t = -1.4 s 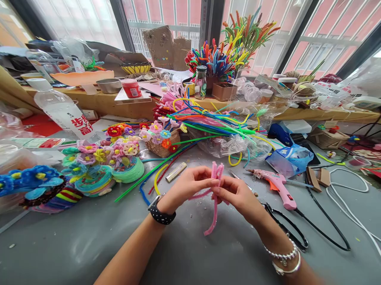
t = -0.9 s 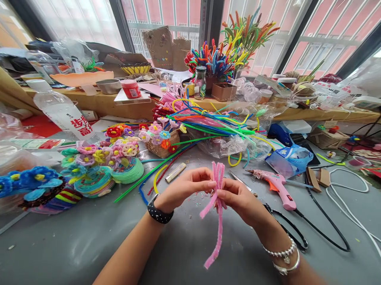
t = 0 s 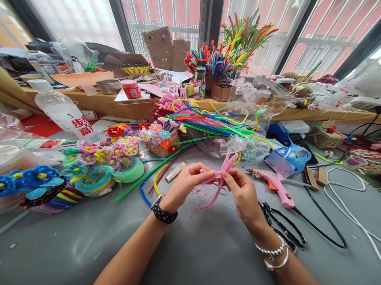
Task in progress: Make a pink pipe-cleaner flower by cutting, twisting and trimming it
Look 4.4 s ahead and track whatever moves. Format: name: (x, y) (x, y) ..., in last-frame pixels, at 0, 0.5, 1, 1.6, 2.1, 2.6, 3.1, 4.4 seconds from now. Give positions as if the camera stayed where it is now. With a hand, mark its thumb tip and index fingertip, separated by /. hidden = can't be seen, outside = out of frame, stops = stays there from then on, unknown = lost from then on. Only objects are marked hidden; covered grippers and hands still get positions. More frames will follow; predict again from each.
pink pipe-cleaner flower: (222, 173) (221, 175) (214, 181) (219, 180) (218, 176) (226, 187) (217, 181) (223, 174)
left hand: (215, 173)/(211, 177) (221, 185)/(214, 187) (216, 178)/(213, 182) (223, 184)/(220, 187) (220, 174)/(218, 178) (230, 192)/(225, 194) (221, 176)/(217, 182) (215, 172)/(215, 177)
right hand: (223, 173)/(222, 179) (221, 174)/(221, 180) (215, 181)/(215, 187) (222, 177)/(225, 181) (227, 175)/(230, 179) (227, 175)/(228, 177) (228, 172)/(227, 173) (225, 173)/(217, 177)

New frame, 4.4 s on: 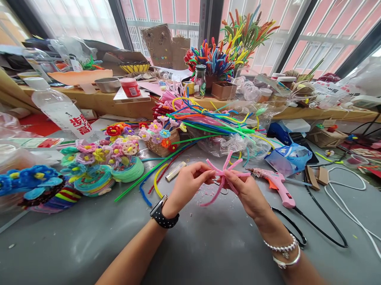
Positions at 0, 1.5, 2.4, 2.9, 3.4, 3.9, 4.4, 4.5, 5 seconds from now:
pink pipe-cleaner flower: (223, 173) (221, 175) (218, 175) (214, 176) (218, 182) (218, 184) (214, 173) stops
left hand: (215, 171)/(215, 176) (219, 179)/(219, 178) (225, 179)/(219, 175) (219, 176)/(215, 178) (224, 183)/(223, 194) (225, 183)/(221, 193) (219, 172)/(214, 178) (216, 170)/(212, 175) (215, 168)/(215, 176)
right hand: (225, 173)/(218, 176) (219, 178)/(215, 180) (220, 174)/(222, 173) (220, 174)/(218, 174) (222, 175)/(222, 178) (224, 174)/(225, 180) (223, 171)/(221, 171) (222, 172)/(221, 168) (225, 176)/(223, 176)

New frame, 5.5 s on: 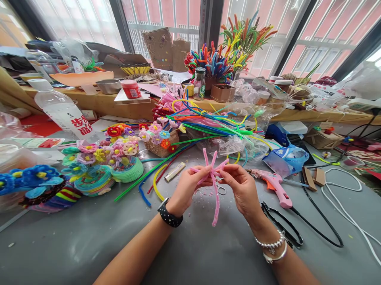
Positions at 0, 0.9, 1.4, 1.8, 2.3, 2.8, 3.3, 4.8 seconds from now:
pink pipe-cleaner flower: (213, 172) (213, 171) (214, 174) (215, 173) (211, 168) (214, 175) (221, 175) (218, 172)
left hand: (213, 167)/(215, 175) (215, 171)/(216, 174) (215, 171)/(215, 177) (216, 172)/(215, 177) (210, 172)/(211, 174) (217, 174)/(214, 182) (216, 184)/(222, 183) (216, 177)/(216, 179)
right hand: (222, 173)/(223, 170) (223, 176)/(216, 172) (224, 180)/(216, 175) (221, 178)/(219, 179) (224, 177)/(222, 178) (223, 181)/(217, 177) (221, 181)/(226, 188) (224, 179)/(225, 186)

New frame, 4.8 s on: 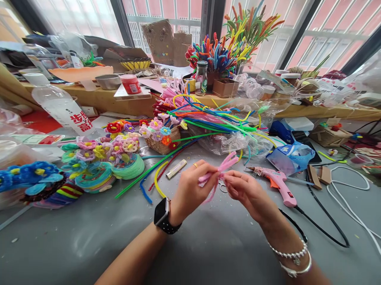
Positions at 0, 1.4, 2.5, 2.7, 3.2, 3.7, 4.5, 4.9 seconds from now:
pink pipe-cleaner flower: (220, 170) (219, 173) (216, 173) (215, 173) (215, 173) (216, 172) (220, 171) (213, 168)
left hand: (218, 175)/(219, 177) (219, 171)/(219, 175) (217, 167)/(216, 175) (218, 168)/(216, 174) (219, 171)/(217, 175) (218, 170)/(216, 175) (216, 176)/(218, 179) (213, 168)/(211, 175)
right hand: (227, 177)/(228, 184) (233, 169)/(235, 168) (227, 180)/(218, 174) (226, 180)/(217, 173) (227, 180)/(216, 174) (231, 174)/(224, 167) (221, 176)/(222, 180) (228, 173)/(223, 173)

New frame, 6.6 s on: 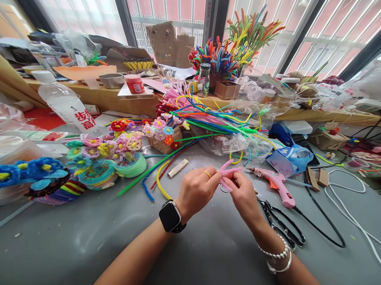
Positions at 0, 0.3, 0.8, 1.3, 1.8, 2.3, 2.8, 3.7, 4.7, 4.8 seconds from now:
pink pipe-cleaner flower: (223, 172) (220, 171) (217, 171) (222, 174) (223, 173) (218, 174) (217, 166) (219, 171) stops
left hand: (219, 178)/(222, 182) (216, 174)/(219, 176) (217, 172)/(213, 177) (223, 175)/(219, 181) (224, 172)/(221, 177) (218, 167)/(218, 172) (220, 168)/(222, 166) (220, 174)/(220, 179) (224, 172)/(225, 181) (223, 171)/(224, 179)
right hand: (223, 177)/(223, 183) (224, 175)/(223, 181) (224, 178)/(221, 174) (227, 176)/(230, 185) (228, 174)/(226, 180) (225, 175)/(223, 177) (222, 173)/(219, 170) (230, 168)/(225, 173) (230, 173)/(232, 173) (229, 174)/(229, 173)

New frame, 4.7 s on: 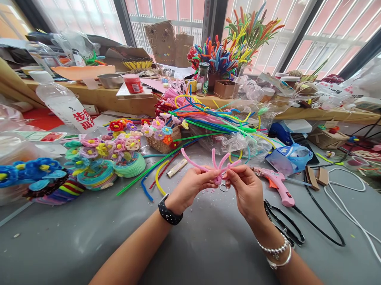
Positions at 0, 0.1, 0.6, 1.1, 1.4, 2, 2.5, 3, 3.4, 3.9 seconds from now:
left hand: (222, 172)/(223, 181) (221, 171)/(222, 179) (218, 169)/(219, 177) (219, 169)/(219, 177) (219, 169)/(220, 176) stops
right hand: (229, 172)/(230, 173) (227, 174)/(227, 172) (229, 173)/(232, 168) (226, 180)/(220, 177) (225, 180)/(219, 177) (224, 174)/(223, 174) (223, 173)/(224, 182) (227, 175)/(224, 169) (226, 177)/(220, 175) (219, 173)/(221, 182)

